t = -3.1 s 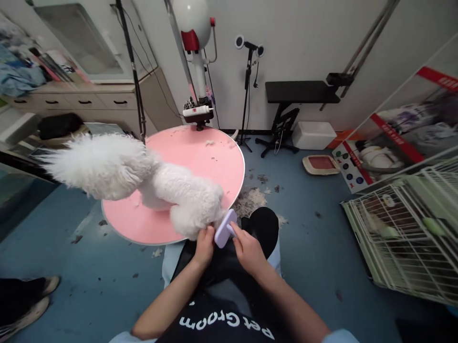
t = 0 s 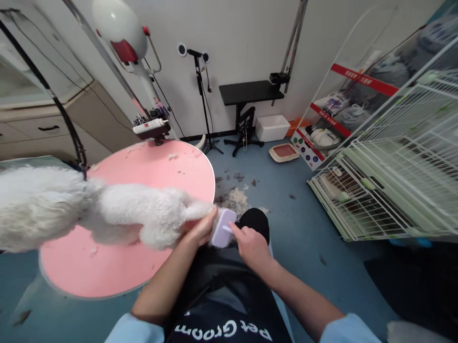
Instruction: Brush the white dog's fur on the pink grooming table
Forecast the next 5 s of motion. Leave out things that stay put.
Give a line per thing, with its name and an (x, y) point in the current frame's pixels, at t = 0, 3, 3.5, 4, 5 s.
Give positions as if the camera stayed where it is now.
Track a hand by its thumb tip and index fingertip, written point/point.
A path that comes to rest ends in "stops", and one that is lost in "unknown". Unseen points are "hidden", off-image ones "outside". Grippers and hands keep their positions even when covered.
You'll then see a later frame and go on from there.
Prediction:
lavender slicker brush: (225, 228) (238, 236) (225, 265) (209, 216) (211, 224)
fluffy white dog: (114, 207) (133, 204) (129, 201) stops
left hand: (216, 208)/(224, 214) (175, 240)/(165, 229) (186, 232)/(179, 219) unknown
right hand: (250, 236)/(241, 224) (239, 243)/(236, 238) (222, 266)/(225, 264) (216, 211)/(216, 209) (205, 223)/(210, 220)

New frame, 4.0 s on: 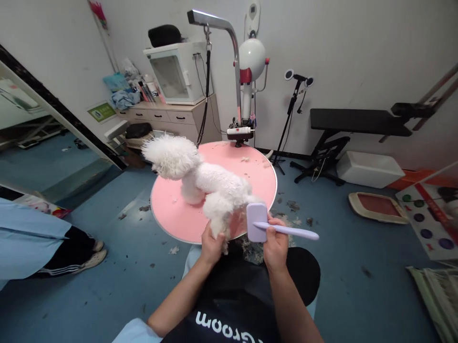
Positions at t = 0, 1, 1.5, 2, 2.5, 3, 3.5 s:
lavender slicker brush: (266, 225) (264, 234) (272, 234) (292, 260) (251, 233) (270, 232) (268, 237)
fluffy white dog: (209, 180) (212, 179) (216, 190) (219, 200) (222, 209) (207, 196) (217, 196)
right hand: (276, 224)/(274, 222) (260, 229)/(262, 229) (266, 228)/(268, 226) (299, 251)/(292, 249) (252, 220)/(252, 224) (263, 235)/(268, 235) (263, 241)/(267, 240)

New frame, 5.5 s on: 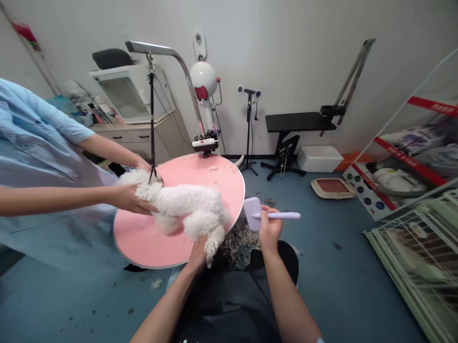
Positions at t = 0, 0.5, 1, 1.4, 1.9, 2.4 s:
lavender slicker brush: (261, 215) (221, 263) (213, 276) (232, 254) (236, 229) (237, 226)
fluffy white dog: (179, 201) (178, 195) (174, 197) (171, 195) (171, 195) (179, 194)
left hand: (211, 233)/(217, 233) (192, 235)/(193, 234) (208, 239)/(204, 226) (197, 232)/(194, 221) (192, 228)/(200, 226) (197, 227)/(203, 222)
right hand: (253, 216)/(254, 216) (221, 252)/(223, 256) (208, 281)/(211, 280) (224, 258)/(228, 253) (225, 230)/(230, 228) (227, 227)/(232, 225)

